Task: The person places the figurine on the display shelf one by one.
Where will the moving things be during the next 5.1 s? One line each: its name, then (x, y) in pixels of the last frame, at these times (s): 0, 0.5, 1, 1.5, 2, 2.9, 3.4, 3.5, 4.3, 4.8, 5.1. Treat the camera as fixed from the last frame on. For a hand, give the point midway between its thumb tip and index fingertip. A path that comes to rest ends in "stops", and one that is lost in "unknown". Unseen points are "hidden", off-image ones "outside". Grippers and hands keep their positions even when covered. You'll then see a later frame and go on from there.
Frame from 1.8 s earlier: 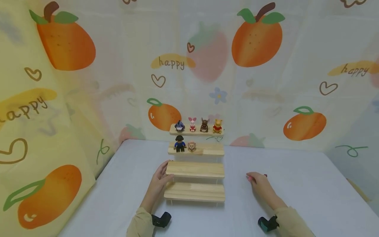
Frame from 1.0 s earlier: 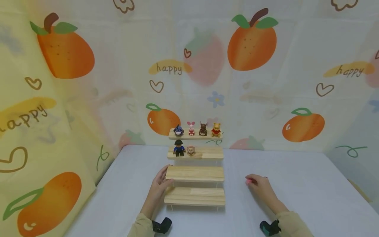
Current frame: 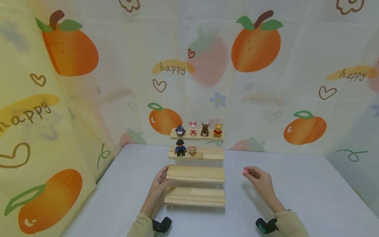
small light pink figurine: (245, 172) (243, 168) (241, 166) (237, 164) (233, 160) (221, 153) (212, 151) (211, 151) (206, 150) stops
right hand: (240, 171) (238, 166) (236, 164) (232, 161) (228, 158) (216, 151) (207, 148) (207, 148) (201, 147) stops

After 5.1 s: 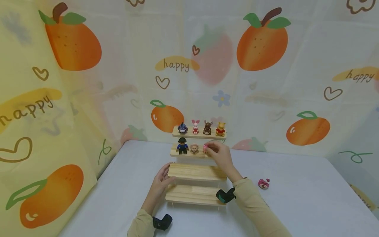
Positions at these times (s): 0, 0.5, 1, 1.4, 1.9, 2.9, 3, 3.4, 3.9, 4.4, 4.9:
right hand: (201, 146) (201, 147) (201, 147) (202, 148) (204, 148) (210, 153) (212, 154) (221, 158) (234, 159) (245, 163) (252, 166)

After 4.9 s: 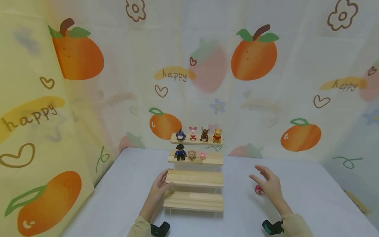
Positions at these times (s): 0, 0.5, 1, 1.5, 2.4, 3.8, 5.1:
magenta bear figurine: (260, 190) (260, 190) (260, 190) (260, 190) (260, 188) (257, 180) (251, 168)
right hand: (249, 171) (251, 174) (253, 178) (253, 181) (254, 188) (252, 179) (245, 168)

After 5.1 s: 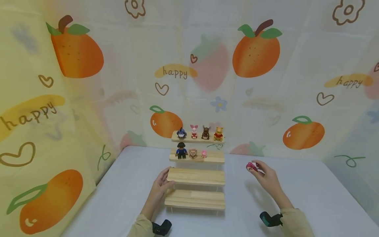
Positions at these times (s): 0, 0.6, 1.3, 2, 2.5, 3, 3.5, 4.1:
magenta bear figurine: (252, 167) (242, 162) (230, 157) (224, 156) (221, 155) stops
right hand: (247, 166) (237, 160) (227, 156) (220, 154) (218, 153) stops

